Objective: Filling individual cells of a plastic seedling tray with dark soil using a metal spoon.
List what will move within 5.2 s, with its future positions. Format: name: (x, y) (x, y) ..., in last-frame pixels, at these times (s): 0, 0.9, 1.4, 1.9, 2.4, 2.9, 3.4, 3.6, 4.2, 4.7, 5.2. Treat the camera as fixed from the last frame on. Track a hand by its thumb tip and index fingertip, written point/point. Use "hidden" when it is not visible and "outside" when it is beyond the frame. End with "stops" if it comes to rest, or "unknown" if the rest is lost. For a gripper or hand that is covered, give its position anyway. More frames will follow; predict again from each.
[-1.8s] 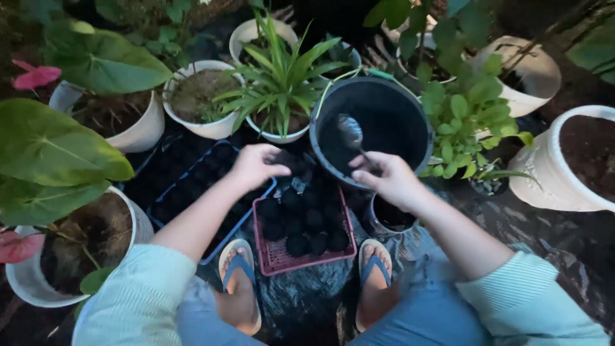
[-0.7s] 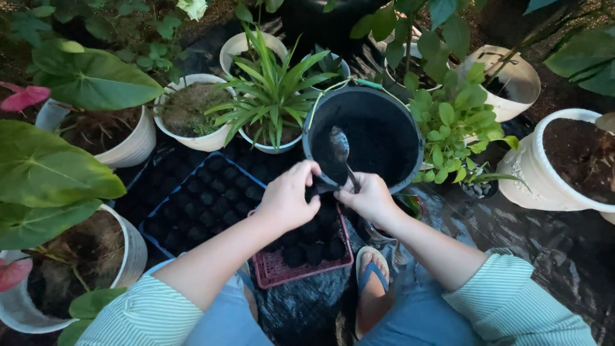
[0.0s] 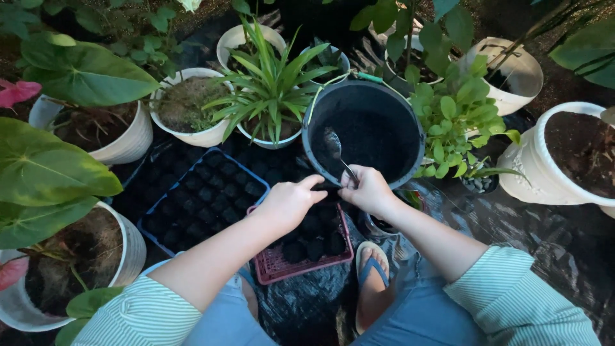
metal spoon: (338, 156) (331, 188) (333, 206) (343, 174) (334, 161) (324, 174) (319, 173) (342, 144) (396, 124) (381, 147) (365, 172)
small black seedling bag: (329, 195) (331, 225) (335, 244) (327, 205) (316, 195) (321, 197) (322, 199) (313, 190) (278, 171) stops
left hand: (312, 198)/(324, 197) (323, 216)/(322, 221) (320, 256)/(314, 247) (298, 166)/(307, 163) (303, 172)/(320, 176) (308, 174)/(322, 179) (309, 175)/(322, 180) (296, 170)/(314, 169) (261, 152)/(280, 145) (260, 156)/(279, 152) (264, 158)/(283, 153)
right hand: (342, 195)/(344, 190) (338, 217)/(338, 210) (353, 240)/(352, 232) (346, 213)/(346, 205) (336, 190)/(329, 192) (334, 206)/(330, 188) (327, 206)/(336, 200) (341, 185)/(341, 168) (406, 136)/(401, 129) (398, 153)/(397, 158) (371, 177)/(368, 178)

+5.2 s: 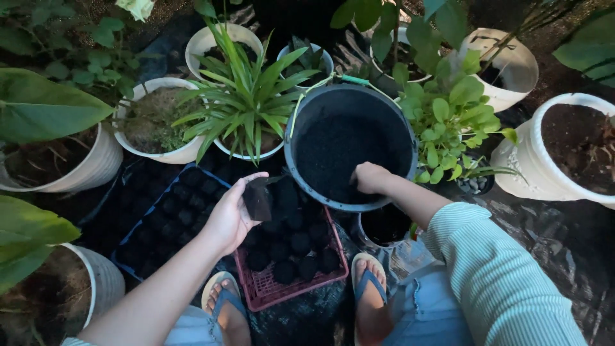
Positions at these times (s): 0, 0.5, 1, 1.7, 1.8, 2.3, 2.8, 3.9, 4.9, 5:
metal spoon: (354, 179) (367, 183) (365, 166) (309, 181) (301, 183) (297, 197) (339, 137) (355, 183) hidden hidden
small black seedling bag: (262, 198) (275, 195) (289, 178) (300, 186) (294, 187) (290, 198) (257, 189) (260, 195) (277, 184) (276, 185)
left hand: (243, 182)/(265, 173) (252, 179)/(273, 172) (265, 162)/(278, 158) (278, 163)/(304, 159) (273, 165)/(297, 160) (277, 174)/(301, 171) (236, 172)/(257, 167) (240, 179)/(263, 172) (257, 168)/(277, 162) (256, 168)/(276, 162)
right hand: (361, 185)/(357, 185) (371, 183)/(368, 185) (376, 164)/(372, 164) (333, 177)/(326, 181) (330, 182)/(322, 184) (323, 197)/(319, 200) (364, 147)/(357, 145) (362, 187)/(355, 188) (375, 183)/(370, 185) (376, 186)/(370, 186)

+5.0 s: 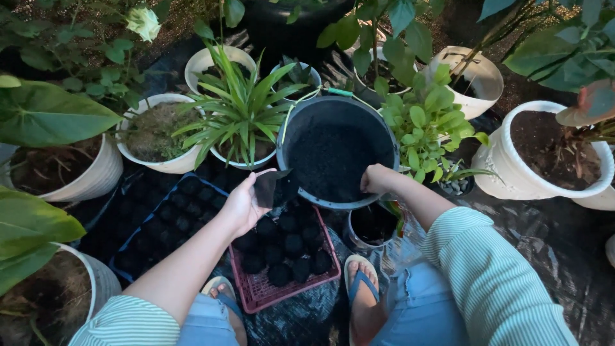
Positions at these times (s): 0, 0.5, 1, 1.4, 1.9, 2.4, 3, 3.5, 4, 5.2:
metal spoon: hidden (351, 180) (333, 178) (317, 176) (287, 185) (282, 194) (281, 191) (280, 196) (332, 166) (345, 188)
small black seedling bag: (273, 188) (274, 190) (284, 187) (294, 189) (278, 198) (277, 200) (274, 196) (274, 198) (254, 199) (271, 191)
left hand: (254, 173)/(272, 167) (253, 177)/(269, 173) (265, 175)/(280, 169) (277, 174)/(297, 170) (263, 174)/(279, 172) (262, 180)/(285, 177) (253, 179)/(274, 175) (255, 182)/(273, 181) (232, 180)/(249, 175) (249, 173)/(267, 168)
right hand: (366, 190)/(361, 191) (360, 178)/(357, 179) (346, 170)/(341, 171) (333, 173)/(329, 174) (316, 185)/(306, 187) (311, 193)/(302, 196) (315, 194)/(302, 196) (309, 198)/(299, 201) (354, 181)/(347, 171) (355, 188)/(349, 187)

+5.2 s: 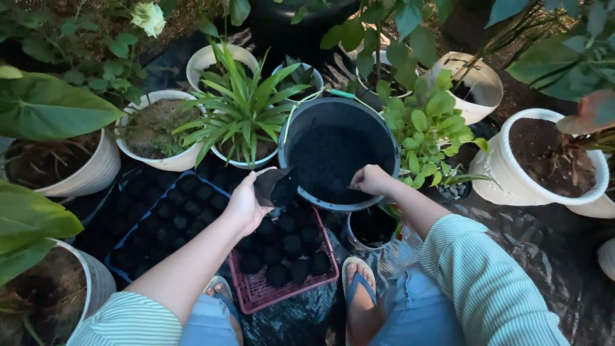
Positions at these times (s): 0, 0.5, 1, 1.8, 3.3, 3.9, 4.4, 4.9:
metal spoon: (348, 187) (355, 193) (355, 176) (321, 186) (306, 181) hidden hidden (347, 186)
small black seedling bag: (275, 187) (288, 184) (287, 186) (301, 195) (280, 201) (261, 199) (262, 199) (268, 194)
left hand: (254, 168)/(272, 164) (269, 168)/(289, 163) (266, 171)/(283, 166) (282, 174)/(304, 174) (261, 184)/(281, 182) (238, 181)/(259, 176) (240, 180)/(259, 176) (246, 176)/(266, 172)
right hand: (358, 187)/(352, 186) (359, 191)/(356, 192) (361, 176)/(363, 177) (335, 187)/(331, 185) (337, 185)/(324, 184) (376, 168)/(374, 170) (366, 177)/(365, 182) (354, 190)/(349, 192)

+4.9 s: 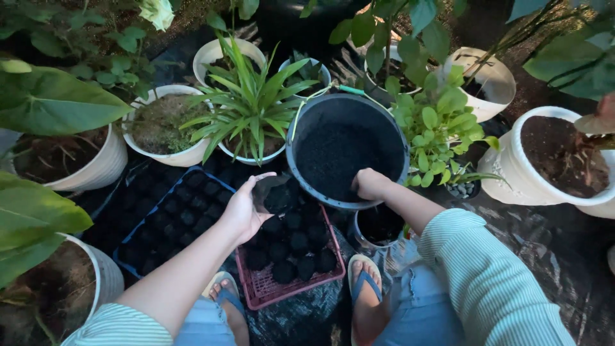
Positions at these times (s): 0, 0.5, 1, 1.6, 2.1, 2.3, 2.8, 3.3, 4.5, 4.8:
metal spoon: (354, 186) (366, 186) (361, 188) (356, 190) (342, 191) (324, 201) (305, 196) (303, 207) (335, 172) (317, 176)
small black seedling bag: (275, 195) (288, 189) (289, 190) (290, 193) (286, 197) (295, 206) (291, 209) (287, 210) (272, 199) (280, 200)
left hand: (253, 177)/(273, 172) (266, 171)/(287, 165) (267, 170)/(287, 166) (269, 174)/(288, 171) (268, 182)/(286, 179) (277, 186)/(296, 184) (279, 187)/(298, 190) (275, 188)/(298, 188) (251, 181)/(271, 177) (258, 184)/(278, 179)
right hand: (361, 191)/(355, 192) (370, 188)/(366, 188) (383, 192)/(376, 194) (363, 191)/(360, 190) (358, 188)/(354, 187) (345, 201)/(341, 198) (333, 197)/(323, 200) (332, 204)/(324, 210) (355, 181)/(344, 174) (332, 182)/(324, 180)

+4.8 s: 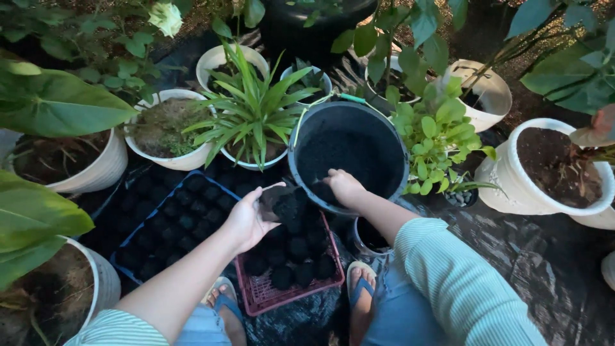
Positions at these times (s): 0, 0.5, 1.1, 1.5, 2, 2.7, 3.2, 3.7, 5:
metal spoon: (319, 181) (337, 195) (363, 200) (381, 199) (383, 199) (353, 191) (322, 194) (314, 207) (311, 220)
small black seedling bag: (282, 204) (285, 204) (300, 201) (302, 199) (301, 198) (305, 198) (301, 202) (294, 210) (298, 218)
left hand: (261, 187)/(281, 183) (265, 186)/(284, 181) (281, 183)/(299, 179) (284, 181)/(301, 177) (283, 180)/(300, 177) (287, 184)/(303, 179) (287, 183)/(304, 191) (283, 185)/(306, 191) (282, 194)/(305, 197)
right hand: (334, 188)/(325, 185) (348, 196)/(345, 197) (373, 198)/(367, 200) (391, 199)/(386, 199) (390, 198)/(387, 199) (371, 192)/(371, 190) (346, 197)/(339, 199) (349, 208)/(340, 216) (340, 224)/(338, 222)

